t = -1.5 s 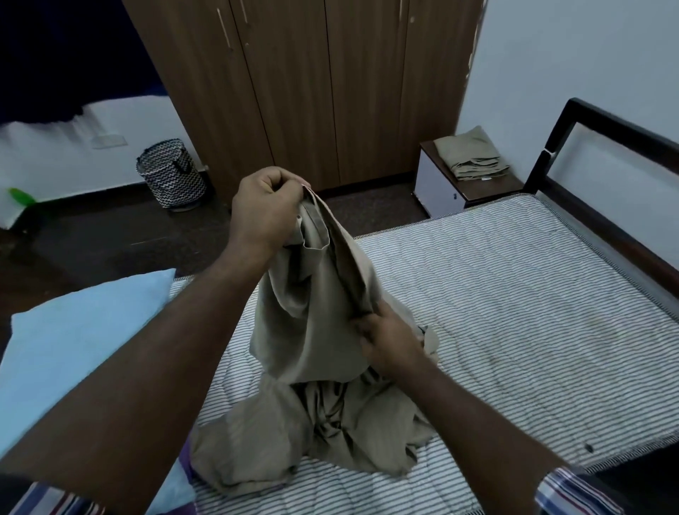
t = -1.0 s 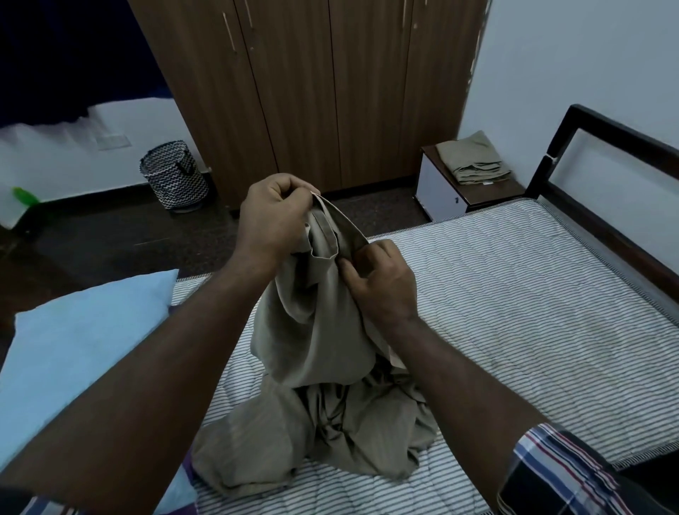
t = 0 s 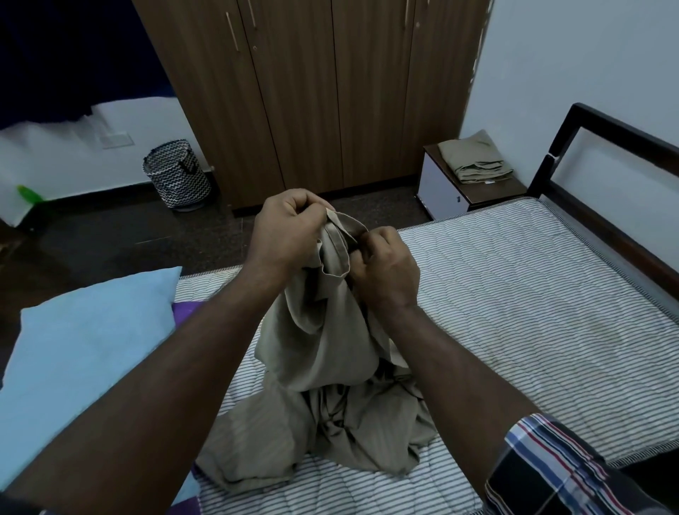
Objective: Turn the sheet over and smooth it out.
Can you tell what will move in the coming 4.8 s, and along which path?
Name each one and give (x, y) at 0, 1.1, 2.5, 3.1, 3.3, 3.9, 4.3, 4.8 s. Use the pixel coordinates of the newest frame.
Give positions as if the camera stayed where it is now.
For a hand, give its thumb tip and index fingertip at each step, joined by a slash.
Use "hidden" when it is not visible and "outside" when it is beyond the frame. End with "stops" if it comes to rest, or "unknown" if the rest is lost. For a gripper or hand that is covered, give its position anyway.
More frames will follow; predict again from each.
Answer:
khaki bed sheet: (324, 370) (322, 359) (316, 340) (338, 376) (342, 375) (332, 359) (343, 352) (356, 341)
left hand: (315, 213)/(334, 215) (259, 202)/(280, 199) (184, 231)/(200, 219) (363, 260)/(367, 251) (363, 231)/(370, 229) (291, 191)/(302, 189) (278, 202)/(285, 200) (273, 211)/(277, 208)
right hand: (359, 252)/(362, 251) (424, 299)/(430, 291) (457, 247)/(453, 246) (379, 262)/(373, 260) (384, 285)/(384, 276) (421, 333)/(412, 323) (442, 281)/(453, 292) (471, 280)/(465, 259)

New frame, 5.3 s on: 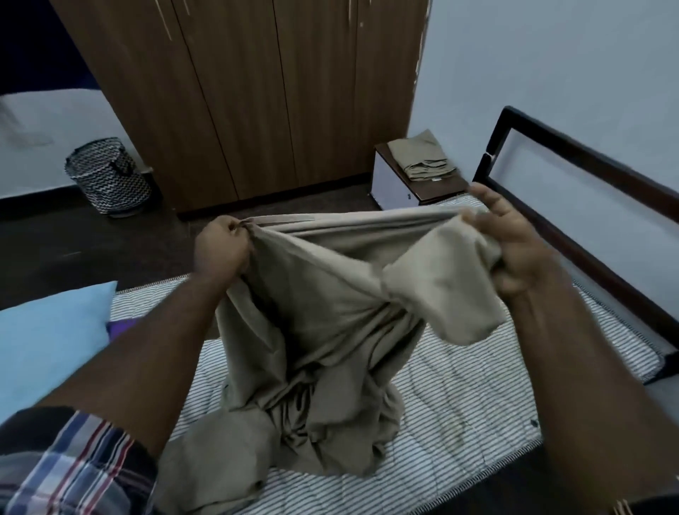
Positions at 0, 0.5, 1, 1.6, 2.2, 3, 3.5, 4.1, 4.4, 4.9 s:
khaki bed sheet: (318, 345) (320, 355) (310, 366) (319, 361) (325, 371) (322, 377) (326, 376) (325, 377) (326, 374) (316, 378)
left hand: (237, 229)/(242, 228) (254, 243)/(261, 242) (245, 241)/(253, 237) (254, 240)/(265, 234) (251, 257)/(265, 252) (248, 269)/(259, 264) (248, 274)/(258, 269) (247, 274)/(259, 267) (252, 274)/(264, 267) (246, 276)/(259, 270)
right hand: (458, 219)/(465, 200) (441, 275)/(449, 227) (481, 283)/(477, 279) (488, 283)/(478, 280) (464, 298)/(464, 281) (487, 283)/(468, 271) (492, 293)/(485, 290) (496, 317)/(503, 323) (495, 303)/(506, 296) (466, 328)/(476, 316)

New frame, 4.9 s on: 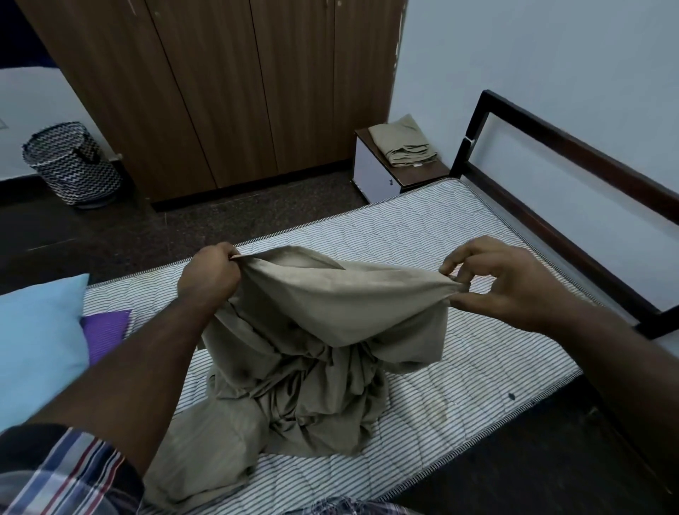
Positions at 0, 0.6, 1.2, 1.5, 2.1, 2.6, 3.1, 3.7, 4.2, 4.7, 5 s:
khaki bed sheet: (302, 361) (298, 372) (295, 373) (300, 370) (300, 368) (303, 367) (298, 376) (301, 358) (286, 364) (282, 373) (284, 374)
left hand: (227, 263)/(241, 257) (223, 266)/(239, 261) (227, 267)/(241, 263) (227, 267)/(242, 263) (221, 266)/(234, 259) (224, 267)/(237, 261) (219, 268)/(232, 262) (230, 250)/(241, 249) (185, 218)/(191, 202) (195, 219)/(192, 211) (229, 221)/(226, 216)
right hand: (448, 305)/(458, 293) (447, 330)/(443, 312) (448, 312)/(452, 294) (452, 292)/(454, 273) (459, 278)/(458, 267) (469, 275)/(457, 265) (451, 293)/(432, 281) (461, 276)/(452, 272) (477, 251)/(464, 244) (488, 275)/(474, 263) (461, 304)/(444, 288)

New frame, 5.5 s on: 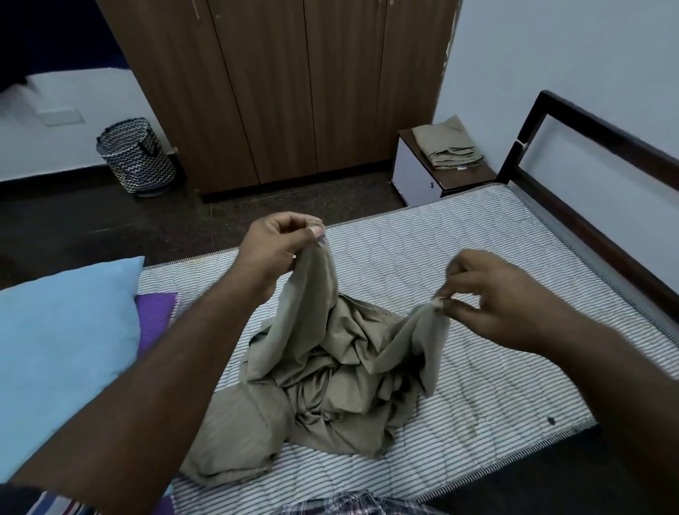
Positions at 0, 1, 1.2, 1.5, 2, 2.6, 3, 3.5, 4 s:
khaki bed sheet: (324, 372) (316, 373) (320, 373) (318, 365) (296, 364) (290, 310) (277, 346) (272, 346) (284, 347)
left hand: (321, 230)/(322, 227) (303, 248)/(313, 240) (308, 258)/(313, 243) (287, 241)/(299, 234) (223, 237)/(234, 230) (113, 127)/(130, 114) (131, 201)/(141, 194) (106, 216)/(112, 203) (118, 226)/(127, 212)
right hand: (438, 306)/(435, 302) (309, 251)/(327, 262) (311, 248)/(329, 263) (313, 265)/(318, 262) (310, 306)/(315, 310) (359, 262)/(368, 276) (390, 334)/(406, 331) (417, 312)/(408, 303) (421, 297)/(424, 290)

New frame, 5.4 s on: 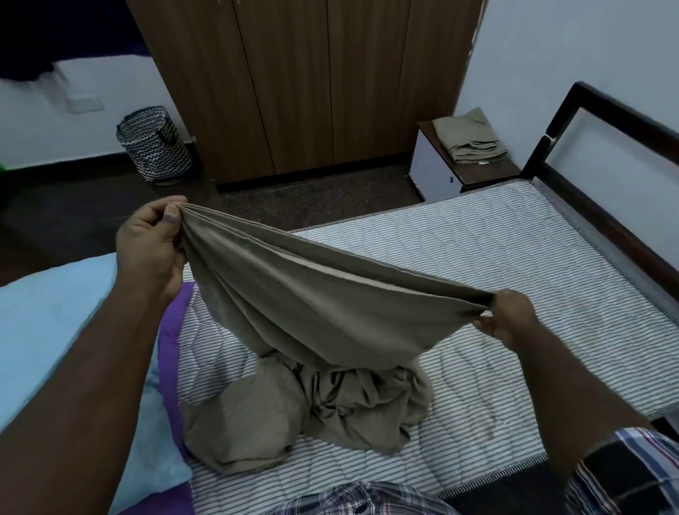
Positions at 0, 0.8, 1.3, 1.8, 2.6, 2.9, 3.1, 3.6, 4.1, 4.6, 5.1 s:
khaki bed sheet: (313, 338) (349, 170) (334, 157) (333, 292) (309, 267) (304, 284) (313, 300) (335, 336) (331, 285) (329, 282) (355, 169)
left hand: (173, 208)/(183, 202) (164, 56)/(177, 46) (107, 30)/(120, 29) (125, 160)/(137, 157) (82, 111)/(94, 114) (113, 133)/(125, 135) unknown
right hand: (466, 295)/(470, 301) outside outside (474, 156)/(457, 152) (537, 120)/(529, 101) (541, 157)/(532, 128) unknown

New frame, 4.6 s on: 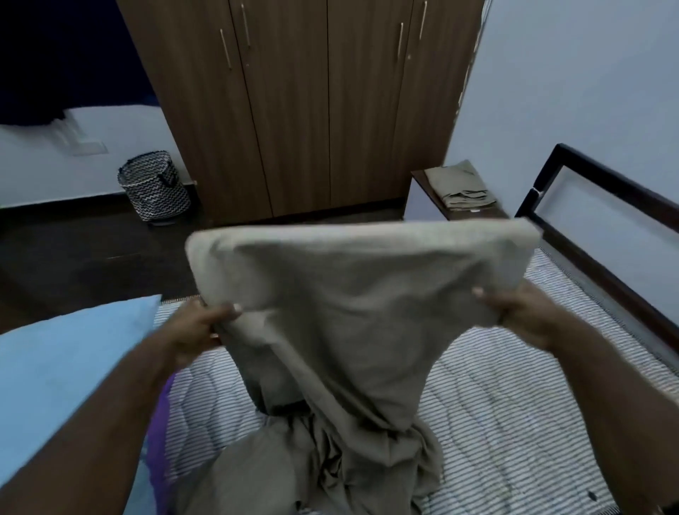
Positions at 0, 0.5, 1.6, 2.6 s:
khaki bed sheet: (345, 350) (371, 237) (356, 256) (350, 283)
left hand: (248, 309)/(244, 305) (227, 98)/(241, 96) (190, 154)/(195, 162) (216, 226)/(223, 223)
right hand: (477, 290)/(466, 282) (496, 92)/(501, 78) (481, 133)/(482, 131) (505, 180)/(488, 182)

